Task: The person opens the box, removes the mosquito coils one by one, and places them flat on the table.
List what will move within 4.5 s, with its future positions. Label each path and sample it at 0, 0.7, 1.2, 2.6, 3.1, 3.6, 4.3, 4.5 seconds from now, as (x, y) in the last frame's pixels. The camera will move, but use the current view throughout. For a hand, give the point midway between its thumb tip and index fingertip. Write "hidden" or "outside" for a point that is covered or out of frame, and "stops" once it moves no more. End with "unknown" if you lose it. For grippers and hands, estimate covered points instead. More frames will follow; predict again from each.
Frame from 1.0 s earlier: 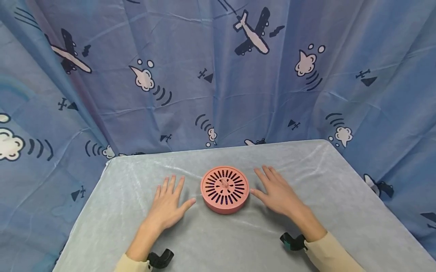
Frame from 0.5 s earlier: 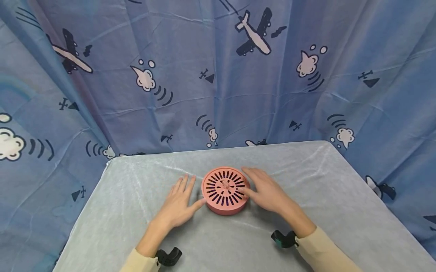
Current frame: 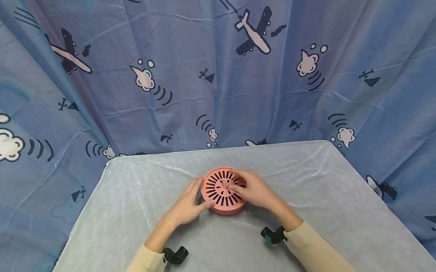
pink slotted round lid: (225, 187) (225, 187) (225, 187) (245, 171) (260, 156) (257, 154) (255, 162) (255, 162)
right hand: (236, 177) (231, 182) (231, 184) (252, 164) (267, 151) (264, 148) (261, 156) (263, 155)

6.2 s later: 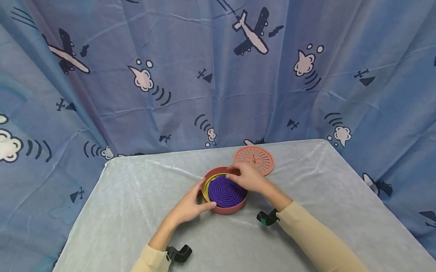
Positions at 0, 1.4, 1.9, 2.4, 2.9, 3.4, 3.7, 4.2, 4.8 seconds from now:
purple mosquito coil: (227, 191) (226, 191) (227, 189) (237, 176) (258, 165) (281, 159) (289, 160) (292, 166) (292, 168)
right hand: (234, 173) (235, 177) (238, 174) (251, 163) (274, 154) (297, 149) (305, 151) (310, 160) (312, 162)

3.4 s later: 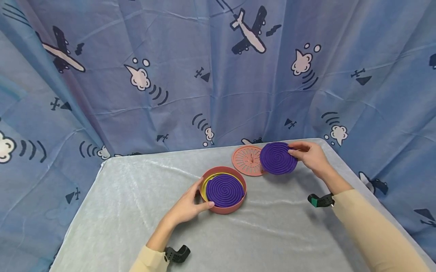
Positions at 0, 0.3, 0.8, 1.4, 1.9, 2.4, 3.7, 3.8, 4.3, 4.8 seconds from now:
purple mosquito coil: (279, 158) (286, 159) (290, 165) stops
right hand: (295, 148) (303, 150) (307, 159) (310, 161) (290, 158) (268, 160) (230, 174) (228, 175) (223, 179) (225, 179)

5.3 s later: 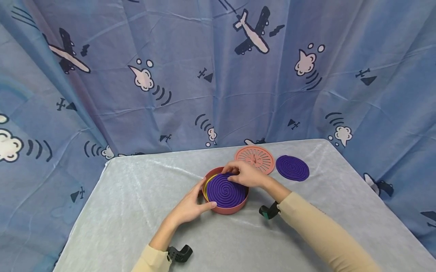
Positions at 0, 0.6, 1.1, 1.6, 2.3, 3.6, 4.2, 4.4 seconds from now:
purple mosquito coil: (227, 190) (227, 187) (238, 183) (263, 179) (305, 175) (331, 183) stops
right hand: (232, 176) (237, 173) (251, 169) (277, 167) (321, 165) (349, 176) (339, 173) (325, 171)

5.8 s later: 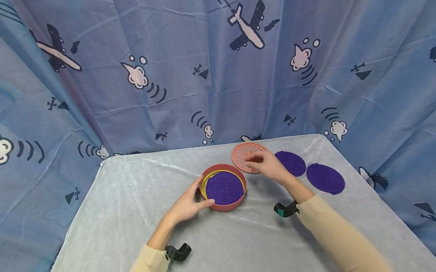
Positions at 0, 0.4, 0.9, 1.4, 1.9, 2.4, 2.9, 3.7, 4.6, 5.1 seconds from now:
purple mosquito coil: (225, 188) (225, 188) (225, 188) (225, 189) (225, 188) (224, 188) (227, 185) (246, 179) (280, 180) (291, 188)
right hand: (252, 162) (238, 165) (225, 172) (224, 177) (225, 175) (230, 177) (235, 170) (258, 165) (292, 168) (303, 176)

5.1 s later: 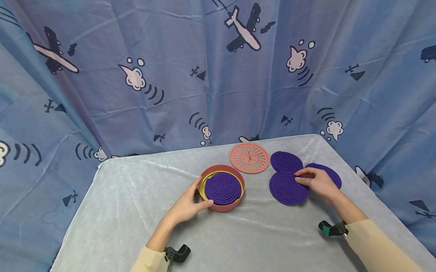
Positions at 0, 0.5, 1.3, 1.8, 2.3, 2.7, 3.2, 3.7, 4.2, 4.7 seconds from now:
right hand: (301, 176) (307, 180) (290, 174) (261, 175) (246, 178) stops

